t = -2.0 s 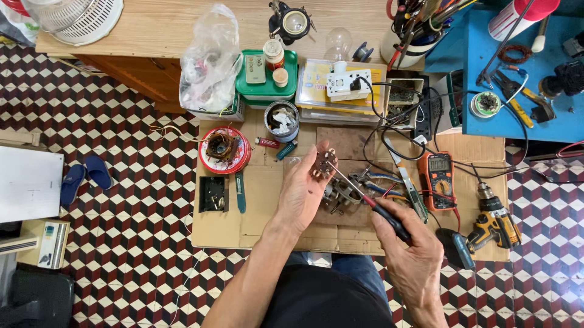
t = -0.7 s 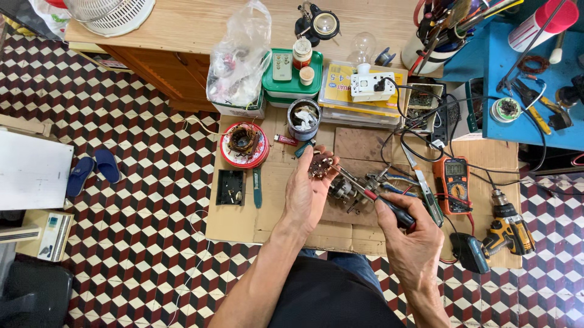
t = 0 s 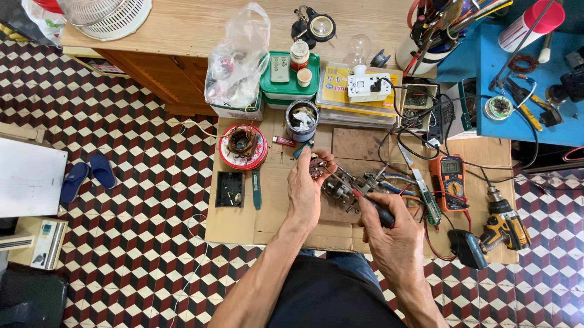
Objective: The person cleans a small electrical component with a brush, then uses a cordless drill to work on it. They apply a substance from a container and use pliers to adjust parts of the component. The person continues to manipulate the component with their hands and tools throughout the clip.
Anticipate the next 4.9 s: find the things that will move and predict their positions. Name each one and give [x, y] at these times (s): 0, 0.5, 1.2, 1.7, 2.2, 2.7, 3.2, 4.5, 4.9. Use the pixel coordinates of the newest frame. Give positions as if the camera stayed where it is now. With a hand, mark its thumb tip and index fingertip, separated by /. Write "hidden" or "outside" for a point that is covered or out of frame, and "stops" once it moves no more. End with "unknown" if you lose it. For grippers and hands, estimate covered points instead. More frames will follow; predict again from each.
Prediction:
small round brown electrical switch with metal terminals: [318, 168] [316, 166] [315, 165] [324, 170] [325, 169] [324, 174] [334, 175] [354, 183] [353, 181]
screwdriver with black and red handle: [360, 196] [357, 197] [353, 195] [351, 194] [357, 189] [364, 186] [375, 184] [401, 166] [399, 167]
left hand: [303, 150]/[324, 155] [301, 148]/[319, 153] [302, 149]/[320, 154] [313, 151]/[331, 158] [313, 154]/[329, 158] [316, 161]/[330, 162] [326, 164]/[339, 163] [342, 178]/[347, 173] [341, 176]/[348, 173]
right hand: [364, 204]/[367, 199] [361, 211]/[364, 199] [357, 208]/[361, 196] [352, 198]/[350, 208] [356, 192]/[363, 197] [364, 189]/[363, 180] [373, 185]/[372, 178] [381, 178]/[378, 173] [375, 178]/[375, 174]

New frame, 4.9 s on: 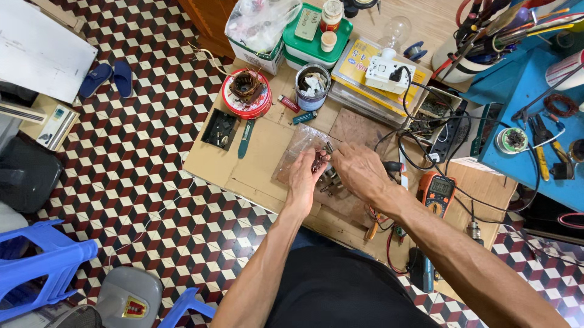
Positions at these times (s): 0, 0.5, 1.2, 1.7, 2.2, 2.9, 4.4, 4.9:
small round brown electrical switch with metal terminals: [319, 160] [326, 157] [330, 146] [327, 145] [327, 147] [327, 154] [326, 153] [302, 163]
screwdriver with black and red handle: [365, 163] [372, 160] [373, 161] [364, 158] hidden hidden hidden [324, 191]
left hand: [310, 151]/[319, 152] [316, 147]/[326, 147] [322, 137]/[333, 139] [319, 134]/[331, 135] [320, 138]/[328, 139] [319, 140]/[330, 150] [292, 149]/[322, 155] [213, 131]/[225, 128]
right hand: [338, 165]/[340, 161] [347, 161]/[343, 154] [342, 153]/[345, 148] [339, 144]/[340, 146] [338, 144]/[341, 144] [337, 160]/[343, 155] [334, 148]/[336, 151] [310, 157]/[311, 163]

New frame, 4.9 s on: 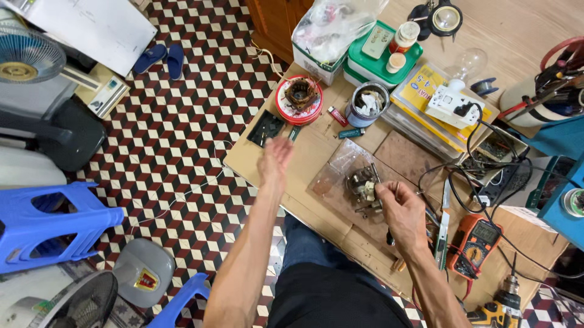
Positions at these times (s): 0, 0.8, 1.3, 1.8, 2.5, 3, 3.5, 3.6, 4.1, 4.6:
small round brown electrical switch with metal terminals: [369, 190] [328, 163] [329, 159] [326, 155] [331, 168] [333, 162] [334, 149] [334, 148] [330, 139] [329, 139]
screwdriver with black and red handle: [390, 223] [338, 195] [339, 193] [340, 190] [349, 197] [350, 202] [350, 195] [360, 190] [346, 184] [346, 180]
left hand: [271, 139]/[281, 137] [326, 169]/[335, 157] [327, 168]/[337, 152] [324, 166]/[335, 144] [332, 181]/[340, 161] [332, 169]/[341, 152] [326, 145]/[338, 141] [326, 145]/[338, 143] [327, 144]/[333, 135] [328, 145]/[333, 132]
right hand: [380, 187]/[377, 192] [338, 162]/[334, 169] [342, 159]/[338, 162] [340, 160]/[336, 162] [345, 166]/[341, 169] [353, 165]/[346, 172] [343, 192]/[339, 199] [355, 195]/[356, 196] [345, 188]/[350, 180] [345, 183]/[350, 176]

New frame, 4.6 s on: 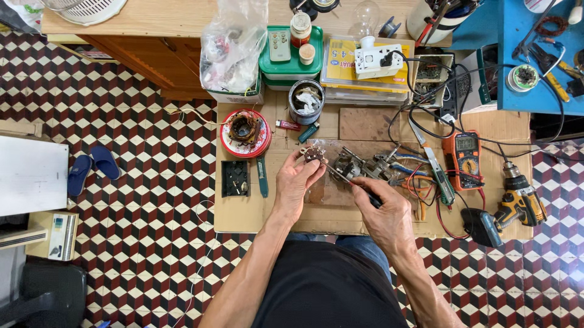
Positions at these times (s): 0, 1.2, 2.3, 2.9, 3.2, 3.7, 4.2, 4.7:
small round brown electrical switch with metal terminals: [313, 155] [312, 156] [313, 159] [315, 163] [316, 164] [320, 167] [323, 166] [322, 173]
screwdriver with black and red handle: [354, 185] [350, 190] [351, 187] [356, 187] [358, 186] [365, 192] [371, 192] [371, 194]
left hand: [316, 162]/[311, 147] [317, 166]/[313, 144] [320, 168]/[313, 146] [322, 171]/[313, 148] [322, 172]/[312, 150] [325, 175]/[316, 152] [328, 174]/[317, 152] [328, 180]/[319, 163]
right hand: [356, 189]/[355, 179] [352, 187]/[339, 179] [347, 183]/[346, 191] [345, 183]/[352, 187] [343, 182]/[354, 185] [337, 178]/[346, 182] [337, 177]/[345, 179] [335, 182]/[341, 180]

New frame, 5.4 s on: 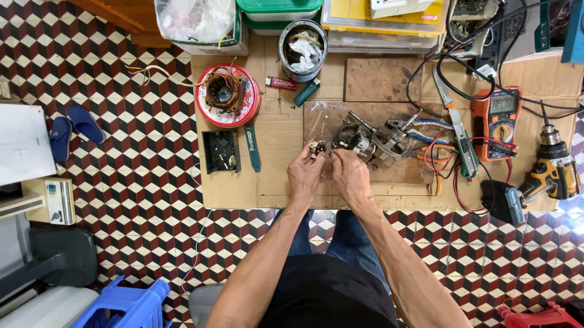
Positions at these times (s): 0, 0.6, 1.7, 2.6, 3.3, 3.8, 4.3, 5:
screwdriver with black and red handle: [345, 157] [341, 177] [356, 173] [351, 180] [358, 176] [363, 174] [366, 177] [367, 185]
left hand: [323, 153]/[315, 138] [321, 160]/[311, 144] [328, 161]/[319, 142] [332, 166]/[326, 139] [329, 160]/[328, 139] [333, 159]/[332, 138] [331, 158]/[330, 140] [318, 144]/[323, 143]
right hand: [335, 156]/[334, 153] [325, 157]/[325, 161] [336, 166]/[340, 161] [335, 154]/[334, 159] [338, 151]/[336, 156] [341, 152]/[340, 154] [346, 152]/[341, 157] [365, 186]/[370, 179]

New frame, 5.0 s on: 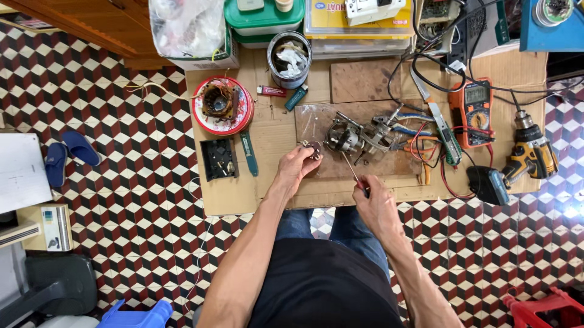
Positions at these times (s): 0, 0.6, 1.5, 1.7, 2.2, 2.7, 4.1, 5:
screwdriver with black and red handle: [360, 183] [346, 170] [344, 167] [343, 168] [343, 167] [345, 162] [349, 159] [339, 153]
right hand: [357, 184]/[361, 178] [350, 177]/[351, 168] [349, 171]/[351, 164] [349, 172]/[351, 165] [348, 169]/[351, 164] [345, 161]/[356, 145] [354, 162]/[357, 157] [345, 155]/[348, 151]

